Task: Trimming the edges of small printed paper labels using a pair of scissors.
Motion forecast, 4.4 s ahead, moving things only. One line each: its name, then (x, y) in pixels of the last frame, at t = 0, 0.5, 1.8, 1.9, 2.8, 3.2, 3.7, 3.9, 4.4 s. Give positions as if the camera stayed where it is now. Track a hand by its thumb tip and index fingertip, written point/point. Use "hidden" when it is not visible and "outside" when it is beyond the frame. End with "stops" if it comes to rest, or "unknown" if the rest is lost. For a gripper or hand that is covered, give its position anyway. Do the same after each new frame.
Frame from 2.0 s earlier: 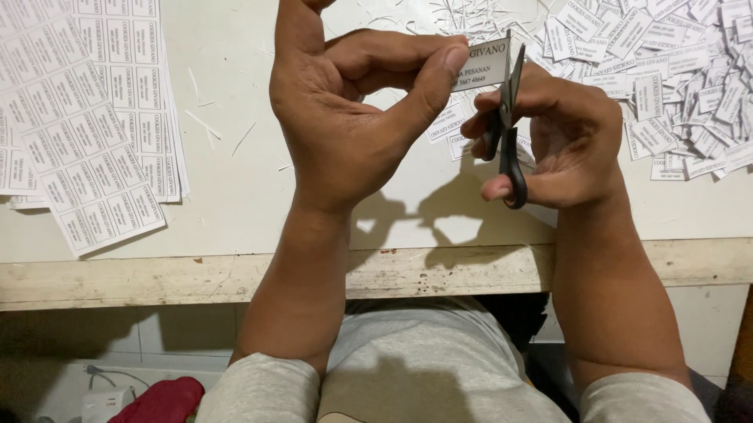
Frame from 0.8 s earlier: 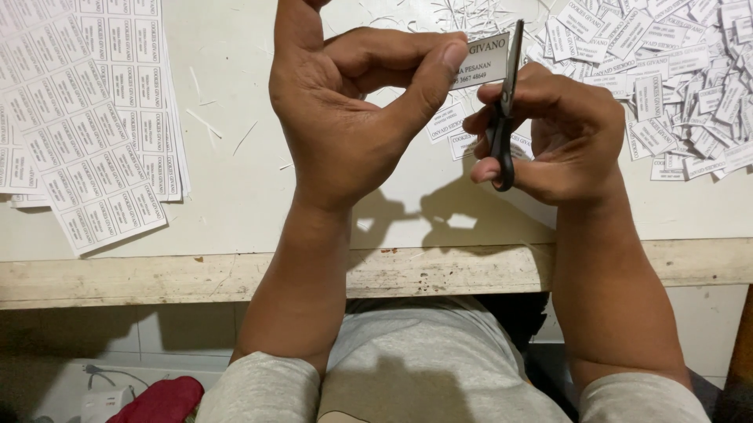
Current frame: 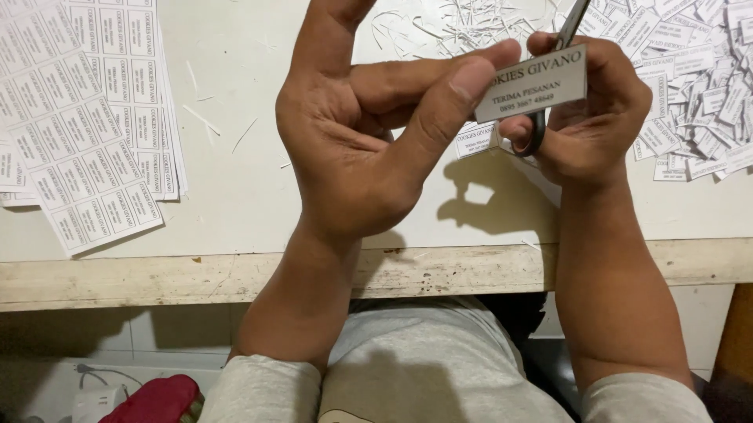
black-handled scissors: (558, 53) (550, 47) (749, 9) (751, 6) (625, 15) (624, 6) (620, 6) (608, 7) (528, 43)
small printed paper label: (532, 85) (559, 122) (550, 67) (583, 77) hidden hidden hidden hidden hidden
small printed paper label: (454, 118) (454, 118) (454, 118) (454, 118) (454, 118) (454, 118) (459, 115) (467, 116) (494, 2)
left hand: (480, 79)/(484, 61) (495, 125)/outside (547, 51)/outside (566, 65)/outside (444, 133)/(432, 115) (447, 133)/(436, 125) (445, 128)/(461, 100) (456, 124)/(452, 113) (486, 18)/(493, 4)
right hand: (516, 131)/(555, 56) (512, 127)/(550, 54) outside outside (585, 19)/outside (578, 19)/outside (574, 24)/outside (555, 32)/outside (503, 79)/(529, 14)

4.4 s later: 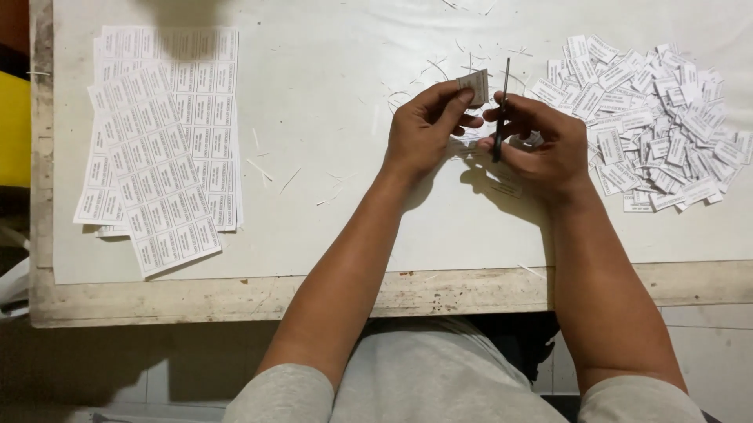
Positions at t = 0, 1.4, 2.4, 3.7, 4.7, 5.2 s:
black-handled scissors: (501, 113) (485, 131) (484, 133) (491, 128) (481, 138) (480, 136)
small printed paper label: (473, 88) (464, 81) (466, 92) (470, 98) (455, 91) (453, 89)
left hand: (468, 98)/(473, 89) (466, 98)/(458, 82) (464, 97)/(464, 110) (472, 102)/(472, 111) (457, 94)/(457, 108) (456, 92)/(454, 108)
right hand: (486, 138)/(500, 95) (472, 171)/(481, 121) (472, 172)/(480, 125) (478, 168)/(489, 118) (473, 181)/(473, 134) (475, 176)/(478, 131)

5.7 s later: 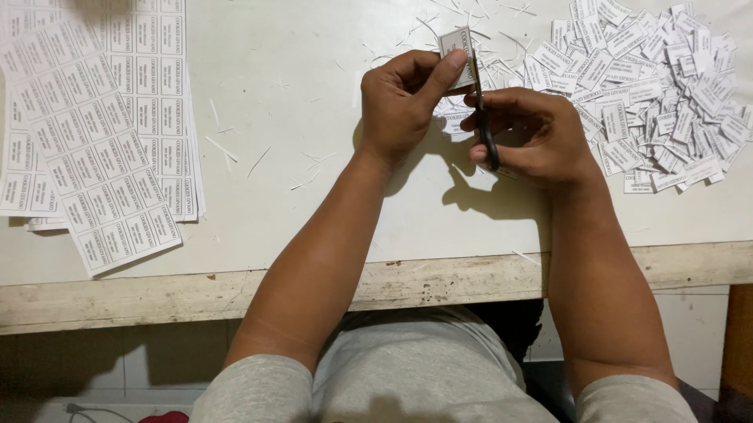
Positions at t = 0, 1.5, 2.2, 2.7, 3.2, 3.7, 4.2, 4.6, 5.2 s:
black-handled scissors: (481, 108) (486, 105) (487, 106) (494, 95) (494, 100) (486, 107) stops
small printed paper label: (458, 56) (465, 66) (468, 69) (468, 64) (469, 56) (464, 58) (462, 57) (457, 47) (446, 52)
left hand: (461, 59)/(455, 83) (467, 68)/(458, 93) (471, 69)/(459, 97) (469, 68)/(461, 91) (468, 67)/(466, 68) (464, 66)/(454, 88) (464, 65)/(453, 86) (458, 58)/(458, 65) (461, 61)/(459, 54)
right hand: (471, 156)/(475, 102) (473, 152)/(483, 101) (471, 152)/(485, 98) (475, 141)/(492, 83) (477, 145)/(488, 89) (473, 152)/(477, 99) stops

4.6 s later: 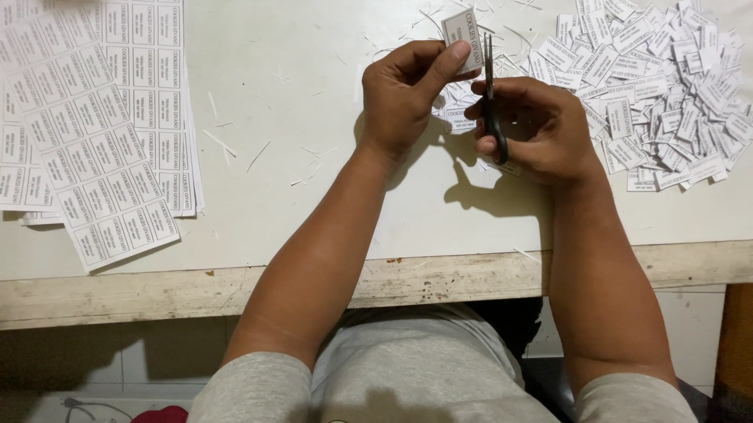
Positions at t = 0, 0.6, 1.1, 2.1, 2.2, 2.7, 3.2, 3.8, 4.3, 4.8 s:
small printed paper label: (462, 40) (451, 45) (456, 63) (454, 65) (453, 65) (453, 65) (467, 38) (468, 36) (469, 42) (470, 42)
left hand: (464, 52)/(463, 59) (467, 55)/(465, 48) (472, 65)/(472, 71) (471, 66)/(469, 77) (471, 66)/(467, 79) (470, 65)/(468, 78) (455, 46)/(473, 46) (455, 46)/(468, 40) (468, 56)/(463, 40) (469, 56)/(464, 39)

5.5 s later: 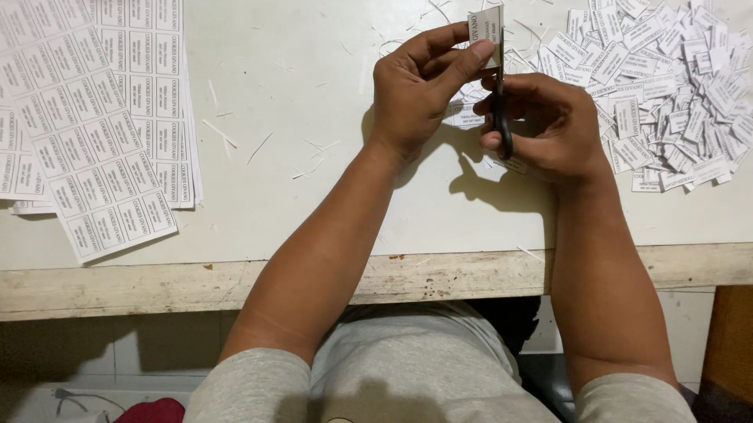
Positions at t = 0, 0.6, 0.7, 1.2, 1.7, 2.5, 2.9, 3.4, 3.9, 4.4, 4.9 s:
small printed paper label: (486, 36) (488, 41) (488, 41) (489, 47) (490, 53) (491, 55) (491, 55) (480, 36) (483, 37) (488, 30) (475, 49)
left hand: (486, 51)/(479, 31) (490, 55)/(481, 32) (490, 55)/(481, 32) (481, 50)/(482, 45) (486, 54)/(486, 65) (488, 55)/(486, 68) (486, 57)/(485, 65) (474, 41)/(471, 37) (481, 49)/(473, 49) (487, 61)/(483, 62) (489, 58)/(486, 62)

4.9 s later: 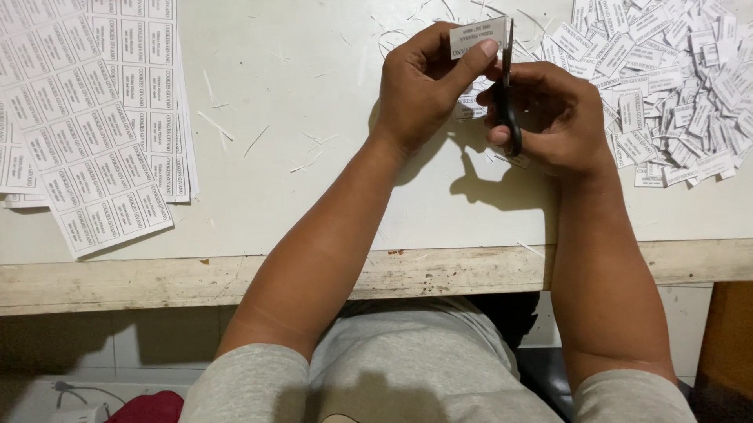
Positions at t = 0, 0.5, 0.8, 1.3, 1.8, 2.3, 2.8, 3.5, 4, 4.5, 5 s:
black-handled scissors: (507, 87) (502, 90) (504, 89) (506, 88) (506, 88) (506, 87) (527, 70) (724, 36) (626, 46) (595, 41) (502, 79)
small printed paper label: (478, 39) (472, 31) (477, 37) (478, 39) (479, 39) (479, 42) (474, 32) hidden hidden hidden (599, 40)
small printed paper label: (472, 107) (472, 107) (472, 107) (472, 107) (472, 107) (472, 107) (472, 107) (472, 107) (472, 107) (466, 102) (465, 39)
left hand: (492, 48)/(488, 53) (488, 45)/(489, 49) (490, 48)/(492, 51) (490, 51)/(493, 53) (491, 50)/(494, 53) (492, 53)/(491, 59) (486, 46)/(489, 47) (609, 99)/(615, 15) (458, 118)/(451, 87) (452, 109)/(447, 106) (457, 62)/(453, 52)
right hand: (490, 134)/(501, 74) (488, 137)/(495, 79) (488, 138)/(495, 82) (488, 134)/(498, 80) (486, 137)/(501, 80) (488, 135)/(503, 78) (495, 109)/(519, 56) (716, 30)/(726, 42) (613, 21)/(647, 15) (565, 40)/(614, 7) (477, 129)/(492, 67)

